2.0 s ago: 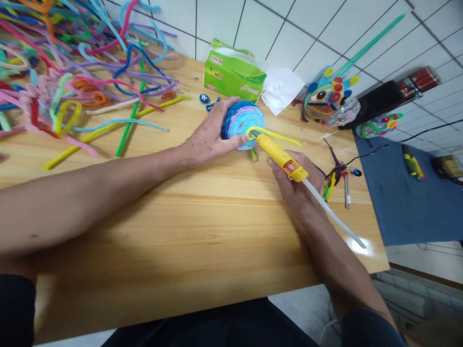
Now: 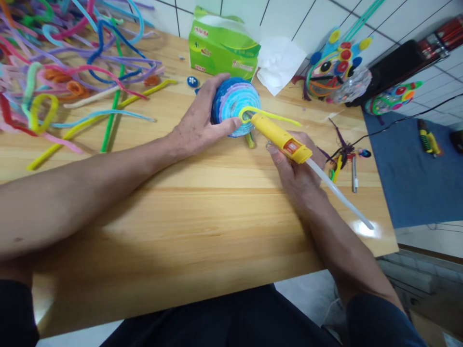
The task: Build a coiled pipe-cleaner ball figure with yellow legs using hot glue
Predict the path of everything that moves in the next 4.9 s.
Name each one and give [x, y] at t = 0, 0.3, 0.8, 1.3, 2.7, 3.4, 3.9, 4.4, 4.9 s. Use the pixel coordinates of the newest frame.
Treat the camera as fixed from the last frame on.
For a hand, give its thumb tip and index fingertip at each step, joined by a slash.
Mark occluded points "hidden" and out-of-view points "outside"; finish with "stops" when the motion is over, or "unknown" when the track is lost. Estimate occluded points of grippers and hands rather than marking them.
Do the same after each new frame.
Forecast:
yellow hot glue gun: [282, 139] [282, 139] [282, 139] [281, 139] [282, 139] [284, 141] [329, 109] [313, 119] [315, 115]
right hand: [270, 149]/[269, 141] [270, 149]/[270, 141] [269, 150]/[269, 140] [269, 149]/[269, 141] [269, 149]/[269, 140] [271, 151]/[272, 143] [314, 119]/[312, 121] [303, 136]/[317, 135] [305, 138]/[314, 136]

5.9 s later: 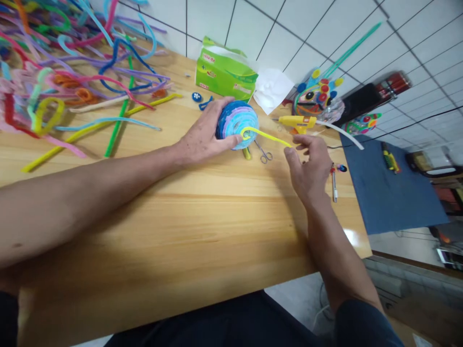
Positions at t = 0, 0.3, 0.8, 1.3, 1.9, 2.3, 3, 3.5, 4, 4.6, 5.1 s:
yellow pipe cleaner with a curled end: [268, 136] [259, 136] [254, 138] [255, 139] [254, 140] [254, 143] stops
right hand: [285, 148]/[291, 139] [257, 140]/[249, 129] [255, 142]/[247, 135] [253, 141]/[245, 135] [252, 142]/[243, 135] [249, 143]/[242, 135] [248, 144]/[241, 137] [248, 142]/[245, 137] stops

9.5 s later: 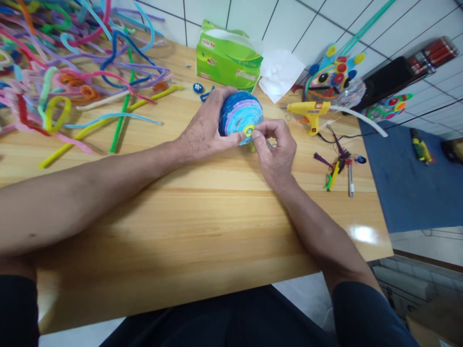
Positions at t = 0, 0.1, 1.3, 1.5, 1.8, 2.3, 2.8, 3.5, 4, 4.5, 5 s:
left hand: [245, 141]/[239, 93] [245, 143]/[239, 94] [240, 137]/[238, 93] [241, 142]/[240, 91] [240, 138]/[245, 94] [244, 142]/[248, 97] [244, 138]/[240, 98] [242, 137]/[241, 98] [244, 138]/[246, 98] [244, 143]/[239, 100] [245, 144]/[238, 99]
right hand: [255, 131]/[253, 131] [254, 132]/[251, 131] [250, 138]/[245, 128] [248, 138]/[244, 128] [247, 138]/[243, 128] [247, 136]/[245, 131] [247, 138]/[243, 131] [250, 137]/[249, 131] [257, 135]/[252, 136] [256, 136]/[250, 137] [253, 136]/[249, 136]

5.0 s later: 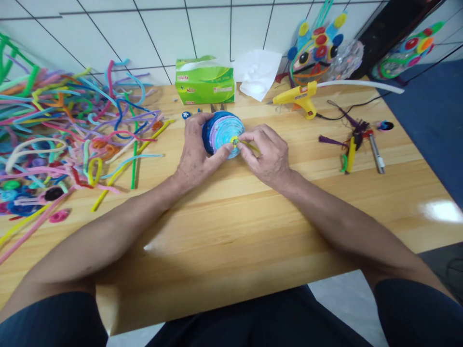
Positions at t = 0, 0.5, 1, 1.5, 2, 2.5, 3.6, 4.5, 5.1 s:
yellow pipe cleaner with a curled end: [238, 141] [231, 149] [236, 145] [236, 143] [238, 143] [235, 147] [237, 146] [242, 149] [238, 145]
left hand: [232, 153]/[215, 116] [229, 149]/[219, 116] [230, 148]/[221, 117] [228, 141]/[217, 116] [228, 141]/[218, 116] [232, 145]/[221, 118] stops

